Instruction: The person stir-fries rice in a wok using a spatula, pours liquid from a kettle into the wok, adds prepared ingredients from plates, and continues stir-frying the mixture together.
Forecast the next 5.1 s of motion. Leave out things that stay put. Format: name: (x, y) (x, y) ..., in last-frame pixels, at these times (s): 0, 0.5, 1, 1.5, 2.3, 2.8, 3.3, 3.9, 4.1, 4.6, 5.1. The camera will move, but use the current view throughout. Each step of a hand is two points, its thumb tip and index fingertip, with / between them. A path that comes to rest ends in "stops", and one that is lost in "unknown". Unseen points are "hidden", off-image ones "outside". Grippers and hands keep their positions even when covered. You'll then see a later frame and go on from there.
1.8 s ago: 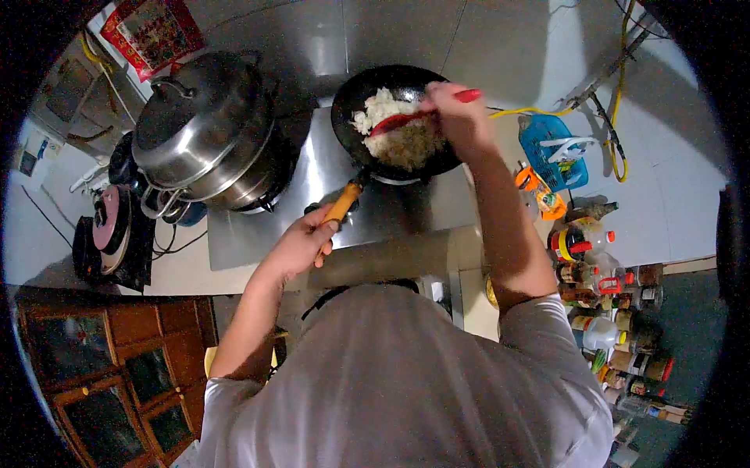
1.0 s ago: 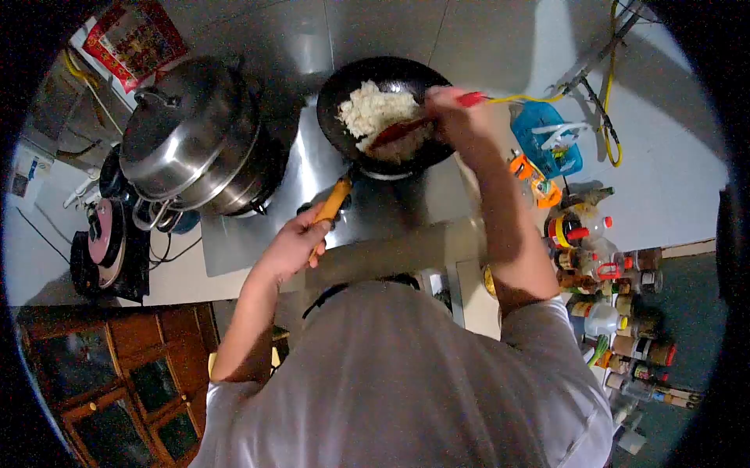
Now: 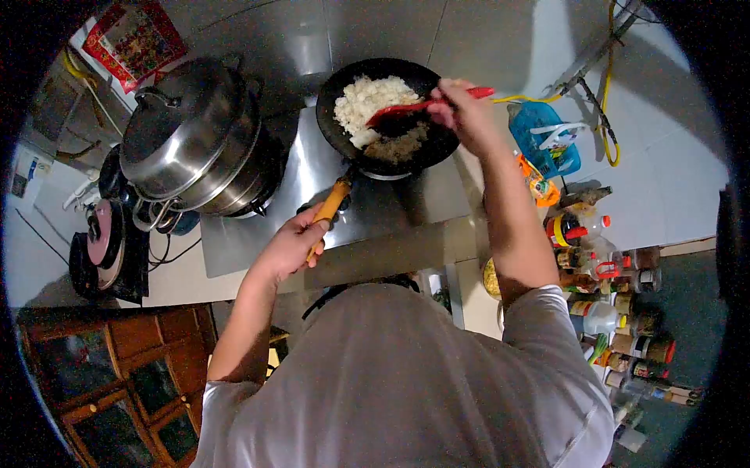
red spatula: (416, 108) (433, 84) (396, 122) (396, 127) (431, 80) (381, 106) (403, 112) (399, 109) (383, 107) (388, 86) (390, 103)
right hand: (446, 81)/(440, 87) (468, 58)/(461, 60) (412, 134)/(410, 132) (414, 131)/(414, 135) (463, 34)/(465, 42) (398, 101)/(396, 104) (412, 116)/(411, 121) (416, 99)/(414, 105) (396, 97)/(400, 106) (394, 73)/(404, 85) (400, 78)/(412, 91)

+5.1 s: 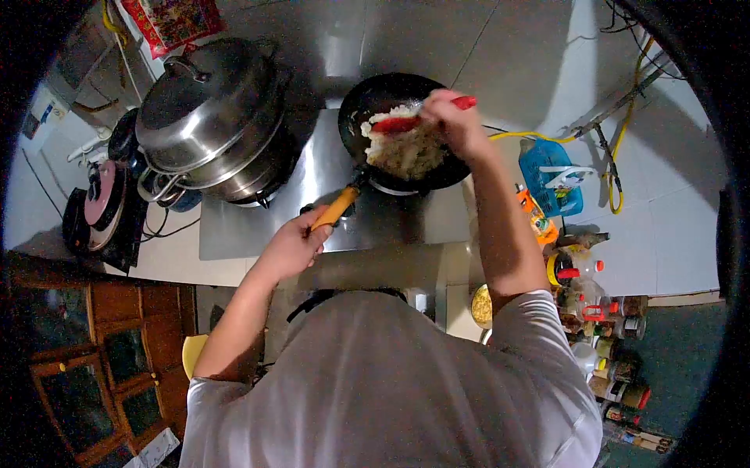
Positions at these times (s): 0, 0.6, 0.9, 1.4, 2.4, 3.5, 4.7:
red spatula: (415, 121) (426, 111) (426, 119) (414, 147) (411, 128) (441, 134) (406, 149)
right hand: (429, 98)/(438, 113) (435, 96)/(437, 107) (438, 101)/(443, 109) (430, 137)/(432, 146) (421, 108)/(429, 121) (451, 120)/(452, 130) (414, 126)/(415, 138)

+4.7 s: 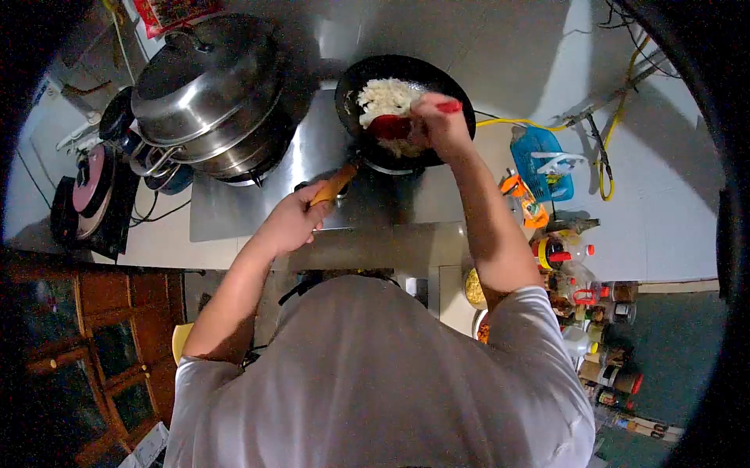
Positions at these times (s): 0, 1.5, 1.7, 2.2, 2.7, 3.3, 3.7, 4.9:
red spatula: (408, 123) (425, 105) (408, 114) (407, 84) (430, 61) (427, 97) (425, 110) (426, 169)
left hand: (329, 206)/(329, 186) (322, 206)/(325, 195) (322, 206)/(324, 205) (324, 205)/(323, 186) (320, 196)/(318, 180) (331, 205)/(328, 188) (324, 207)/(323, 190) (301, 189)/(315, 208)
right hand: (416, 101)/(417, 112) (421, 94)/(425, 102) (413, 94)/(420, 105) (415, 58)/(422, 67) (454, 25)/(459, 32) (438, 86)/(439, 93) (429, 90)/(429, 95) (450, 276)/(466, 254)

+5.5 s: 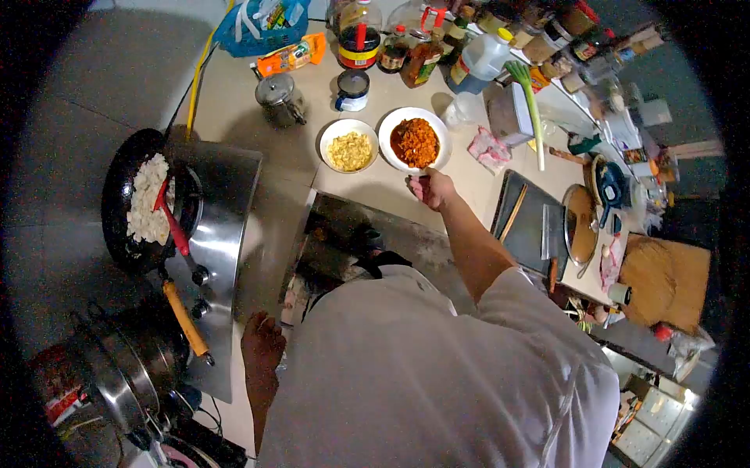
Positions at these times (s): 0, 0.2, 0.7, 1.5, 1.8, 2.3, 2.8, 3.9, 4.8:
red spatula: (169, 218) (169, 218) (169, 218) (169, 218) (169, 218) (169, 218) (169, 218) (125, 187) (126, 208)
white plate: (414, 140) (417, 145) (402, 122) (130, 141) (112, 176) (106, 187) (110, 188) (102, 198) (95, 188)
left hand: (252, 316)/(261, 314) (278, 303)/(286, 300) (213, 309)/(209, 295) (183, 392)/(177, 385) (183, 391)/(178, 384) (89, 292)/(86, 287) (85, 238)/(88, 241) stops
right hand: (425, 170)/(417, 177) (431, 169)/(427, 173) (429, 146)/(427, 153) (130, 136)/(139, 127) (102, 167)/(107, 157) (87, 174)/(92, 163) (95, 160)/(96, 152) (164, 198)/(147, 191) (157, 210)/(137, 206)

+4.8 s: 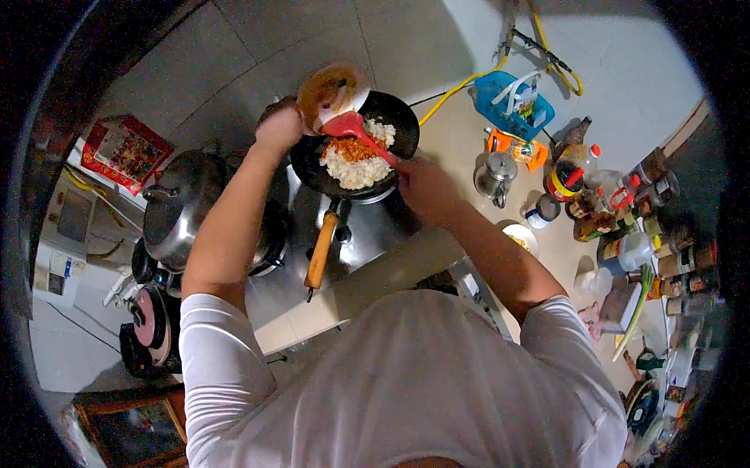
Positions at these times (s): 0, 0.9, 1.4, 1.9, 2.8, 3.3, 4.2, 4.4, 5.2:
red spatula: (368, 142) (365, 143) (387, 150) (370, 162) (380, 163) (395, 175) stops
white plate: (333, 97) (331, 104) (325, 102) (315, 95) (302, 116) (306, 110) (535, 166) (565, 239) (573, 300)
pink and white cloth: (589, 319) (589, 319) (589, 319) (589, 319) (589, 319) (589, 319) (599, 321) (589, 317) (580, 334)
left hand: (299, 123)/(294, 122) (295, 124)/(290, 119) (291, 119)/(283, 119) (282, 120)/(276, 126) (273, 135)/(277, 140) (270, 135)/(276, 141) (486, 194)/(496, 206) (532, 255)/(531, 262) (555, 308)/(555, 308)
right hand: (407, 174)/(392, 154) (401, 184)/(386, 163) (416, 182)/(402, 167) (400, 196)/(385, 176) (386, 199)/(390, 183) (481, 240)/(478, 231) (588, 317)/(594, 316) (586, 322)/(589, 320) (586, 336)/(589, 327)

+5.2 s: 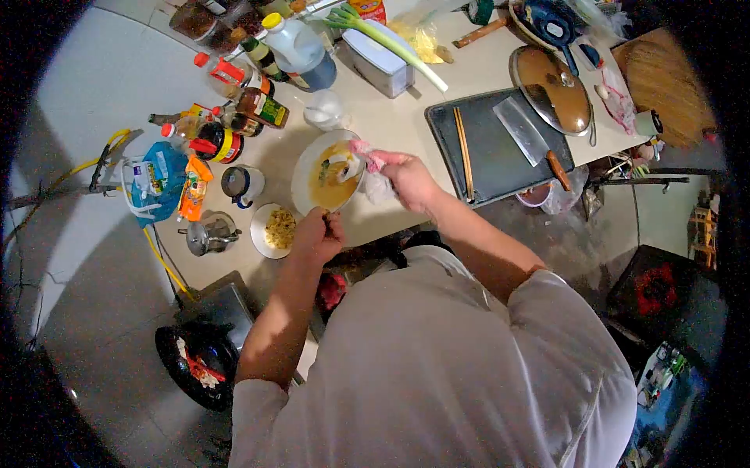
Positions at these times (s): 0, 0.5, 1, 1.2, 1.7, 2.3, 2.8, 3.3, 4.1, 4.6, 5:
white plate: (329, 173) (341, 190) (333, 187) (333, 187) (333, 187) (333, 187) (333, 187) (333, 187) (333, 187) (333, 187) hidden
small white bowl: (275, 230) (275, 230) (275, 230) (275, 230) (275, 230) (275, 230) (261, 244) (147, 344) (172, 391) (156, 384) (148, 329)
pink and white cloth: (374, 172) (403, 147) (402, 135) (402, 135) (402, 135) (402, 135) (402, 135) hidden hidden hidden hidden
left hand: (330, 210)/(329, 212) (343, 226)/(346, 228) (347, 240)/(352, 243) (309, 288)/(312, 284) (308, 414)/(308, 409) (267, 434)/(265, 425) (248, 432)/(248, 427) (252, 437)/(254, 429) (251, 442)/(247, 438) (236, 431)/(231, 427) (246, 430)/(245, 423)
right hand: (374, 169)/(362, 161) (418, 145)/(407, 133) (372, 190)/(369, 188) (300, 258)/(296, 252) (222, 392)/(211, 383) (226, 384)/(220, 371) (272, 258)/(271, 258) (153, 353)/(152, 345) (179, 395)/(159, 387) (155, 393)/(162, 383) (143, 337)/(158, 337)

